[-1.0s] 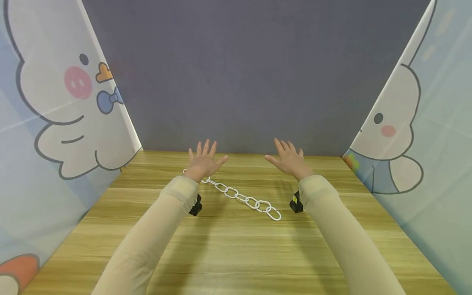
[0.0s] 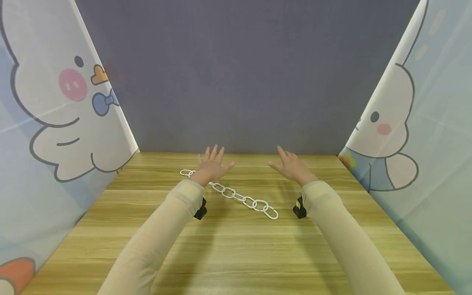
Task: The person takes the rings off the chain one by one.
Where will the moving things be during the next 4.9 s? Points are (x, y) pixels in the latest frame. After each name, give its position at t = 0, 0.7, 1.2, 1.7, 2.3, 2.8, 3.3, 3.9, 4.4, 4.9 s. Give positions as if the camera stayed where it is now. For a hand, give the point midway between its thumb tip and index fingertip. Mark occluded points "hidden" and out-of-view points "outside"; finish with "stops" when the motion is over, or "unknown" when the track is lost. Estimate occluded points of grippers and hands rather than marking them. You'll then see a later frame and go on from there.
right hand: (275, 155) (279, 161) (280, 166) (283, 171) (281, 173) (281, 176) (279, 178) (278, 182) (277, 189) (273, 198)

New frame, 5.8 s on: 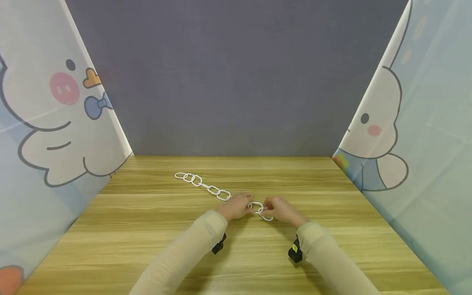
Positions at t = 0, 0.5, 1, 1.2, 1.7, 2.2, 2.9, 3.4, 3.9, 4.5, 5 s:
white plastic ring: (266, 215) (266, 215) (264, 214) (264, 213) (263, 207) (261, 204) (258, 200) stops
white plastic ring: (256, 207) (256, 208) (255, 209) (255, 209) (254, 204) (253, 201) (253, 196) stops
left hand: (253, 213) (253, 211) (252, 211) (252, 211) (251, 205) (251, 201) (249, 198) stops
right hand: (262, 215) (261, 222) (262, 223) (263, 222) (263, 216) (262, 211) (260, 204) (260, 199) stops

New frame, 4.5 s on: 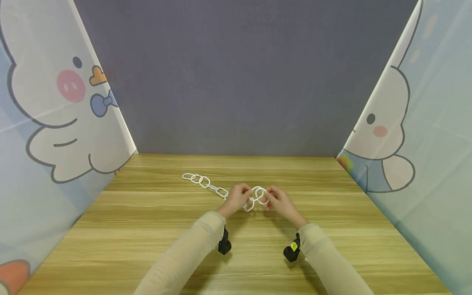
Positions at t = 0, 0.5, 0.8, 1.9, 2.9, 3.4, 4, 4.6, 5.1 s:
white plastic ring: (263, 197) (263, 197) (262, 197) (263, 197) (271, 187) (275, 183) (281, 181) (287, 180) (291, 181)
right hand: (264, 197) (265, 198) (265, 197) (266, 197) (275, 188) (279, 183) (285, 180) (290, 180) (295, 182)

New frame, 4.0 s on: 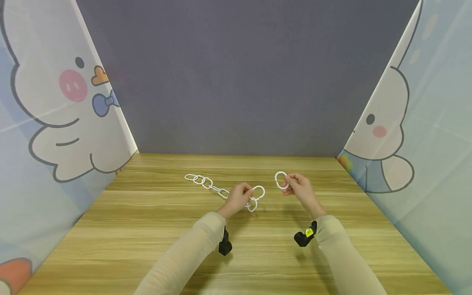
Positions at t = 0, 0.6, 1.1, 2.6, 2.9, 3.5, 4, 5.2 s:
white plastic ring: (282, 180) (287, 180) (292, 181) (299, 190) (298, 191) (298, 194) (298, 196) (298, 201)
right hand: (286, 180) (291, 180) (296, 182) (305, 191) (304, 192) (304, 195) (304, 198) (303, 203)

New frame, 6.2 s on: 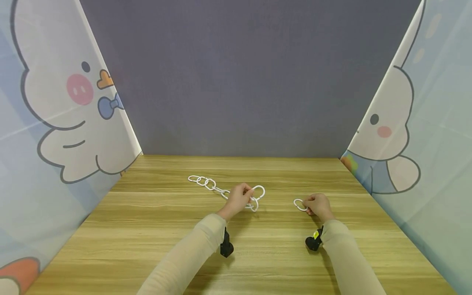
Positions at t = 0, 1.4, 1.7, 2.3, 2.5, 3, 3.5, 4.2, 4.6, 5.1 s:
right hand: (306, 207) (306, 197) (305, 194) (301, 186) (300, 184) (294, 179) (290, 176) (283, 175) (280, 175) (275, 176)

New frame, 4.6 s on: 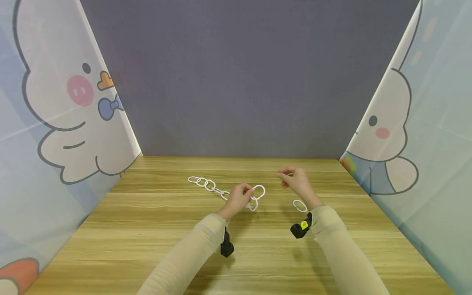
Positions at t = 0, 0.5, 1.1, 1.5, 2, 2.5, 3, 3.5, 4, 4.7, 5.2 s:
right hand: (279, 176) (274, 177) (267, 181) (264, 184) (262, 186) (260, 189) (260, 190) (260, 190) (260, 189) (263, 186) (264, 186)

